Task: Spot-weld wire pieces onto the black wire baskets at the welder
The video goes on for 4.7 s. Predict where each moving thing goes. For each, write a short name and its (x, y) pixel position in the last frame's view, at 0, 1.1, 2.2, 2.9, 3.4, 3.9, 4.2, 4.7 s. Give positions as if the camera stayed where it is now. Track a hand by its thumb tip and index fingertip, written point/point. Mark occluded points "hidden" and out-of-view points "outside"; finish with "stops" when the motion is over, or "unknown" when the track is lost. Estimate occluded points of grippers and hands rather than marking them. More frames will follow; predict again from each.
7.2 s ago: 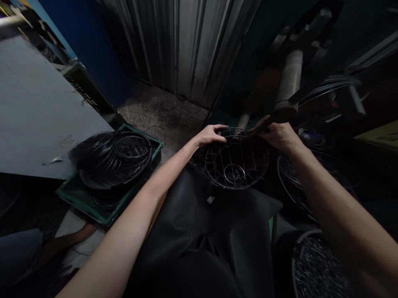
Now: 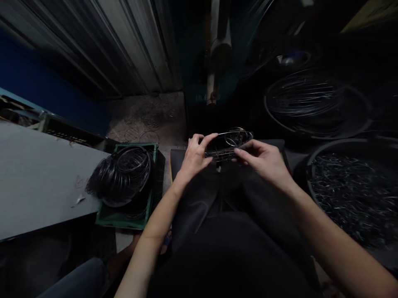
black wire basket: (223, 147) (219, 126) (220, 112) (219, 107) stops
small bent wire piece: (233, 151) (213, 127) (215, 113) stops
left hand: (209, 155)/(216, 134) (201, 136)/(206, 118) (203, 124)/(206, 106) (204, 118)/(205, 102) stops
right hand: (233, 150)/(238, 152) (218, 124)/(216, 127) (218, 113)/(217, 116) (217, 108)/(216, 112) (216, 108)/(216, 112) (217, 109)/(215, 113) stops

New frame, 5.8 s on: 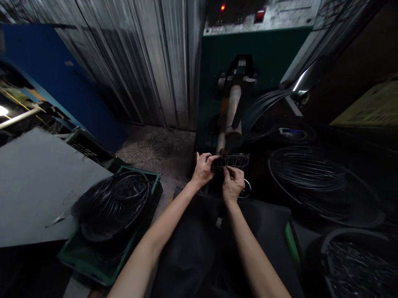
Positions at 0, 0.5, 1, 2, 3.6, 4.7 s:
black wire basket: (229, 164) (226, 166) (228, 169) (228, 168) (229, 211) (226, 215)
small bent wire piece: hidden hidden hidden hidden (319, 259) (233, 222)
left hand: (213, 168)/(218, 156) (214, 170)/(219, 157) (214, 170)/(219, 159) (211, 172)/(218, 158) (211, 214)/(211, 189) (221, 220)/(226, 196)
right hand: (227, 167)/(225, 168) (226, 170)/(227, 169) (223, 173)/(225, 168) (248, 188)/(249, 184) (307, 268)/(307, 258) (233, 221)/(238, 222)

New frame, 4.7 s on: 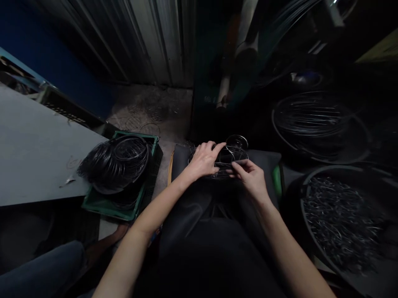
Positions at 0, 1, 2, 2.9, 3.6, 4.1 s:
black wire basket: (224, 160) (226, 124) (227, 110) (227, 109) (227, 108) (229, 118)
small bent wire piece: (231, 164) (224, 124) (224, 113) (223, 112) (223, 112) hidden
left hand: (219, 166)/(224, 143) (215, 132)/(220, 115) (214, 120)/(219, 104) (215, 118)/(218, 100) (215, 117)/(217, 100) (217, 126)/(214, 106)
right hand: (231, 162)/(235, 165) (225, 123)/(225, 126) (225, 114)/(224, 116) (226, 114)/(226, 113) (225, 112)/(222, 116) (276, 152)/(277, 149)

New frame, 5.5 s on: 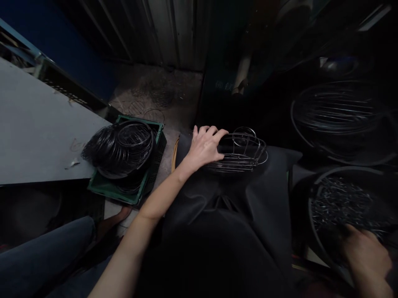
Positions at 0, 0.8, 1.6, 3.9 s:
black wire basket: (236, 152) (234, 157) (236, 144) hidden
small bent wire piece: hidden (262, 179) (243, 154) hidden
left hand: (221, 154)/(227, 135) (222, 161)/(225, 138) (229, 150)/(233, 132) unknown
right hand: (329, 220)/(342, 234) (264, 183)/(265, 184) (245, 152)/(245, 154) unknown

